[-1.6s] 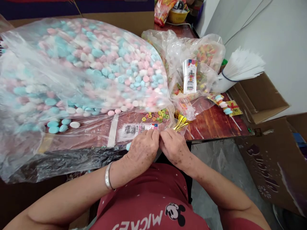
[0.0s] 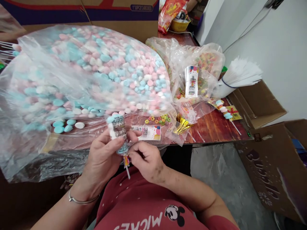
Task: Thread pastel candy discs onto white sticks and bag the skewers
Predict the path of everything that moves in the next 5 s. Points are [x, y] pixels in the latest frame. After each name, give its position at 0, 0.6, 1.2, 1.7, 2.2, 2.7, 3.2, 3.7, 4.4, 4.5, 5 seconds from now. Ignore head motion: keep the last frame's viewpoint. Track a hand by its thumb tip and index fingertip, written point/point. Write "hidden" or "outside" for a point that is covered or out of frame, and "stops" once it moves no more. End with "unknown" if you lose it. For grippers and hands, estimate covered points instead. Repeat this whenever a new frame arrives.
pastel candy skewer: [224, 110] [224, 110] [224, 110] [224, 110] [224, 110] [225, 110] [232, 108] [173, 135] [170, 144] [168, 137] [160, 148]
clear printed candy bag: [144, 132] [144, 132] [140, 133] [142, 133] [148, 152] [150, 151] [144, 149] [140, 149] [139, 155] [139, 151] [135, 156]
right hand: [129, 154]/[128, 160] [157, 128]/[157, 129] [156, 139]/[150, 137] [160, 139]/[158, 140] [159, 138]/[166, 148] [226, 123]/[224, 119] [242, 125]/[235, 125] [201, 137]/[194, 133] [195, 137]/[188, 136] [194, 136]/[188, 135] [186, 139]/[180, 140]

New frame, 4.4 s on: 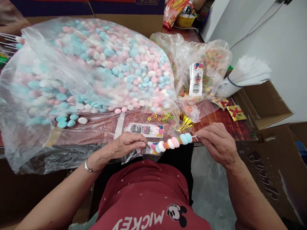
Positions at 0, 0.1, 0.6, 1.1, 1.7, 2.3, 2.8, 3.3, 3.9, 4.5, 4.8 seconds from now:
pastel candy skewer: [174, 142] [172, 135] [163, 146] [162, 140] [159, 139] [154, 145] [153, 141] [159, 136] [153, 138] [153, 139] [156, 138]
clear printed candy bag: [141, 151] [141, 148] [138, 153] [137, 149] [129, 146] [126, 152] [128, 143] [144, 126] [139, 121] [141, 117] [145, 119]
left hand: [146, 144]/[145, 148] [145, 143]/[144, 148] [144, 145]/[146, 149] [144, 143]/[146, 147] [140, 142]/[151, 140] [153, 137]/[154, 141] [156, 129]/[150, 133] [154, 132]/[150, 138] [146, 114]/[146, 111] [151, 115]/[151, 120] [160, 124]/[157, 129]
right hand: [199, 136]/[192, 134] [198, 135]/[192, 134] [189, 138]/[183, 138] [185, 138]/[184, 142] [180, 143]/[178, 148] [176, 151]/[173, 156] [167, 152]/[166, 160] [167, 152]/[165, 159] [164, 154]/[163, 161] [160, 160]/[159, 163] [162, 154]/[161, 161]

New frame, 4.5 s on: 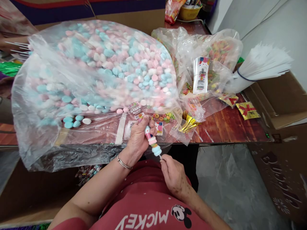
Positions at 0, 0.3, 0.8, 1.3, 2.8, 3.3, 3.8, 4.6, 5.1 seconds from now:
pastel candy skewer: [152, 141] [154, 139] [154, 138] [153, 132] [145, 127] [143, 133] [139, 162] [145, 160] [145, 157]
clear printed candy bag: [141, 118] [144, 119] [142, 116] [149, 125] [143, 125] [141, 131] [138, 163] [145, 161] [145, 157]
left hand: [151, 116]/[151, 120] [159, 125]/[157, 130] [146, 115]/[149, 113] [166, 131]/[163, 133] [160, 126]/[153, 128] [143, 119]/[142, 120] [156, 159]/[151, 165] [154, 161]/[155, 163] [150, 150]/[150, 156]
right hand: [162, 161]/[160, 164] [163, 156]/[162, 162] [163, 158]/[162, 162] [163, 148]/[163, 153] [154, 147]/[156, 132] [157, 146]/[153, 148] [153, 156]/[156, 158] [157, 158]/[160, 164] [204, 126]/[202, 125]

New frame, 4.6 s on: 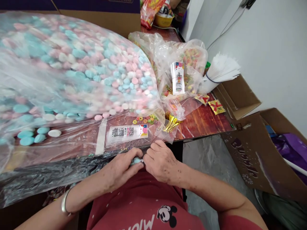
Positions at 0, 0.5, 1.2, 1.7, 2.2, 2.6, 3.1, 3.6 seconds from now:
pastel candy skewer: [132, 164] [131, 161] [134, 164] [148, 164] [141, 158] [129, 168] [132, 151] [135, 134]
clear printed candy bag: [131, 165] [131, 161] [133, 165] [148, 164] [141, 158] [128, 168] [132, 151] [135, 134]
gold twist tie: hidden [182, 121] [191, 124] [154, 145] [144, 142] [144, 137] [144, 132] [144, 126]
left hand: [141, 163]/[142, 165] [135, 153]/[136, 159] [142, 152]/[140, 155] [153, 154]/[153, 160] [146, 144]/[144, 145] [148, 165]/[149, 164] [141, 147]/[144, 151] [143, 147]/[145, 145]
right hand: [143, 160]/[147, 165] [185, 123]/[183, 122] [194, 125]/[188, 124] [155, 137]/[152, 141] [151, 143]/[148, 151] [145, 161]/[146, 161] [150, 144]/[147, 147] [144, 128]/[147, 134]

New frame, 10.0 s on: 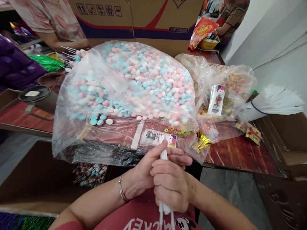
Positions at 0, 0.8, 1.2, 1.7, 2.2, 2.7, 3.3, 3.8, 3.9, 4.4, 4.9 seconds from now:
bunch of white sticks: [165, 176] [157, 163] [156, 163] [159, 169] [157, 167] [155, 167] [153, 165] [151, 165] [151, 164] [150, 165] [154, 164]
left hand: [169, 139]/[179, 155] [162, 142]/[160, 156] [167, 167]/[166, 175] [167, 176]/[166, 181] [166, 173]/[165, 176] [163, 170]/[164, 174] [163, 171]/[161, 176] [158, 172]/[160, 177] [158, 171]/[159, 177] [158, 172]/[162, 175] [160, 171]/[164, 173]
right hand: [156, 189]/[156, 179] [170, 220]/[178, 191] [170, 193]/[172, 167] [167, 163]/[165, 162] [165, 161]/[165, 161] [163, 159]/[164, 161] [164, 161]/[163, 165] [159, 164]/[159, 167] [160, 163]/[160, 165] [159, 157]/[157, 153] [229, 142]/[222, 143]

